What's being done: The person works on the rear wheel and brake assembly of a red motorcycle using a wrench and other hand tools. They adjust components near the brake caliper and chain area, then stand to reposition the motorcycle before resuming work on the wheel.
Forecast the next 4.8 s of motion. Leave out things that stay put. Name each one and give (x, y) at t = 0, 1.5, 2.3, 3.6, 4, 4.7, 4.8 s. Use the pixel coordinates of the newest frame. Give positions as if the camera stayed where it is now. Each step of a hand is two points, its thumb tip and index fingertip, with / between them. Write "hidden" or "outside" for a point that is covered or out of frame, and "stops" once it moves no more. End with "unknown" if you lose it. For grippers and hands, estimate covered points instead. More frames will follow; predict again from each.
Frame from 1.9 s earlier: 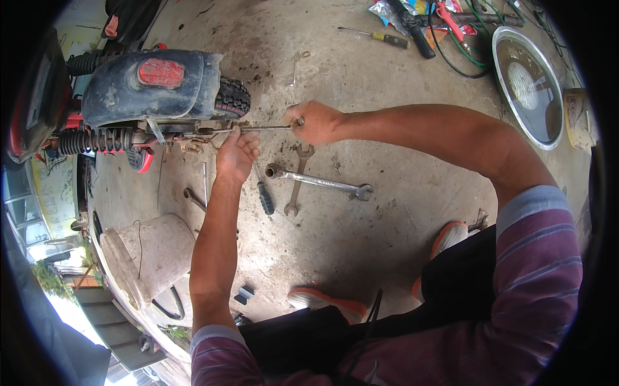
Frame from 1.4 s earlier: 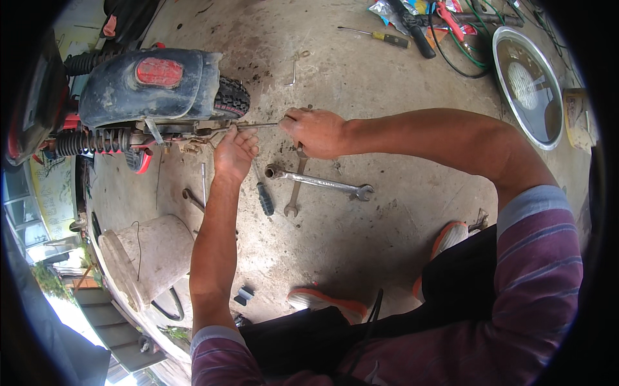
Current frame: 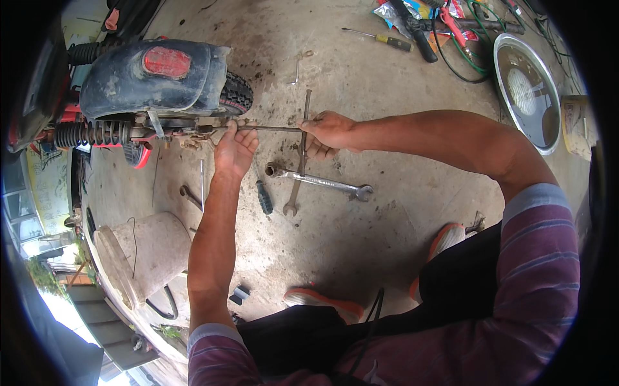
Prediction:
right hand: (300, 130)/(310, 141) (302, 128)/(306, 149) (305, 118)/(316, 131) (303, 126)/(310, 137) (311, 133)/(321, 125) (312, 135)/(320, 119) (314, 140)/(317, 117)

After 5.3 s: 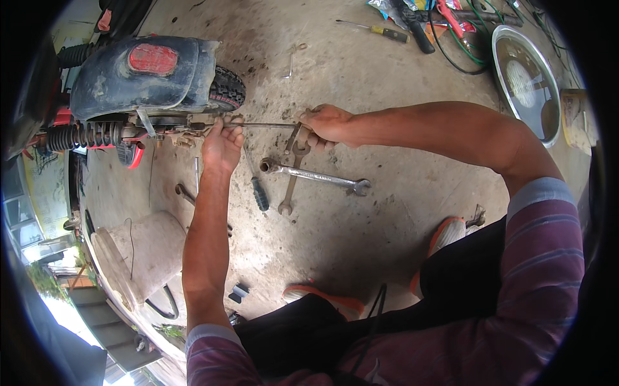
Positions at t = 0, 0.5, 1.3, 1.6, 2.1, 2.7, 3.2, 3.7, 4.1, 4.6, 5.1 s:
right hand: (297, 117)/(304, 137) (294, 112)/(300, 133) (291, 109)/(300, 130) (293, 130)/(303, 119) (296, 121)/(309, 114) (297, 121)/(309, 115) (296, 114)/(307, 122) (294, 115)/(301, 132) (294, 119)/(301, 131) (296, 121)/(299, 137) (291, 127)/(304, 130)

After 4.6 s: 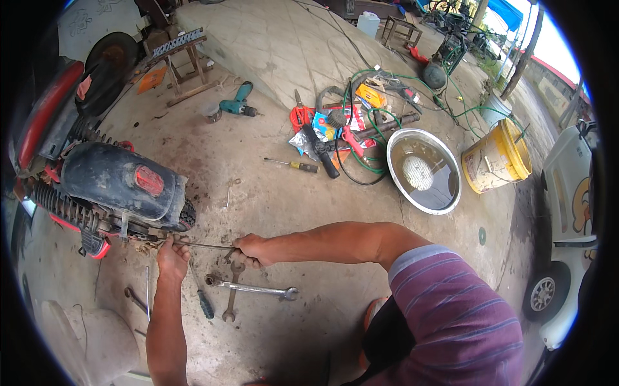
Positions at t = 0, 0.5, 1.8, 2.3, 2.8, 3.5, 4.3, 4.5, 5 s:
right hand: (233, 243)/(236, 257) (230, 248)/(240, 250) (230, 238)/(234, 247) (238, 249)/(236, 235) (226, 238)/(232, 258) (230, 237)/(233, 255) (231, 245)/(236, 249) (237, 243)/(240, 255) (239, 255)/(235, 240)

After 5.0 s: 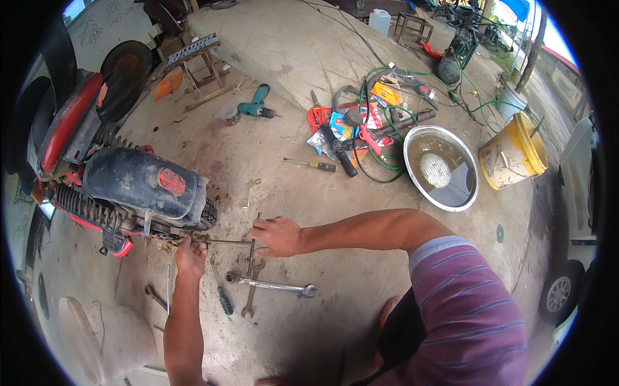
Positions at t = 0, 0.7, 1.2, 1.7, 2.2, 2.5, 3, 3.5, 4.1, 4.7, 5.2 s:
right hand: (261, 251)/(257, 238) (261, 245)/(268, 239) (249, 236)/(252, 255) (258, 257)/(260, 243) (256, 247)/(265, 243) (249, 249)/(259, 248) (256, 246)/(264, 236) (252, 237)/(258, 255) (248, 232)/(253, 257) (249, 241)/(253, 252) (258, 249)/(265, 235)

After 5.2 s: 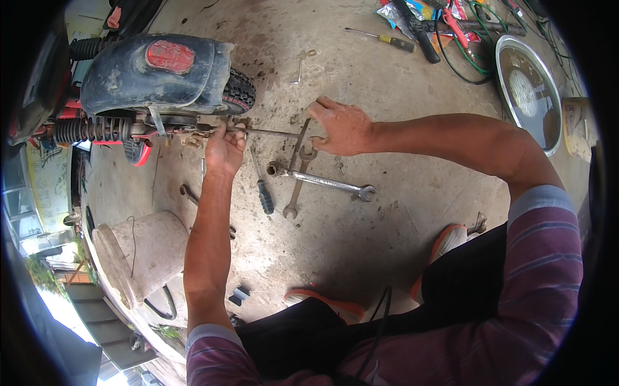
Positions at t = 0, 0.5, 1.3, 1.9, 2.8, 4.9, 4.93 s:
T-handle socket wrench: (271, 132) (275, 129) (282, 142) (282, 195) (283, 181) (272, 127) (272, 126)
left hand: (222, 123)/(231, 123) (222, 121)/(231, 122) (234, 127)/(243, 130) (259, 165)/(267, 172) (242, 146)/(251, 154) (221, 121)/(232, 120) (221, 121)/(231, 120)
right hand: (308, 136)/(318, 118) (303, 126)/(316, 138) (311, 141)/(324, 155) (245, 113)/(259, 78) (302, 160)/(310, 154) (301, 120)/(310, 121) (300, 118)/(309, 118)

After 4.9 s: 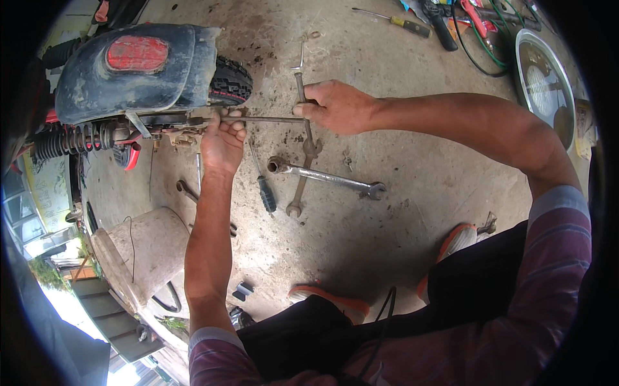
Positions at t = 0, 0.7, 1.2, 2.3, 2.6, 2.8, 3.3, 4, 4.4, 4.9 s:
T-handle socket wrench: (271, 120) (273, 127) (268, 133) (271, 127) (265, 132) (270, 130) (272, 121) (268, 118) (270, 123) (275, 124)
right hand: (303, 111)/(313, 110) (315, 120)/(322, 105) (308, 146)/(307, 137) (319, 143)/(320, 119) (297, 144)/(316, 134) (300, 114)/(313, 142) (322, 137)/(310, 111) (314, 114)/(320, 136) (314, 139)/(322, 123) (306, 118)/(317, 137)

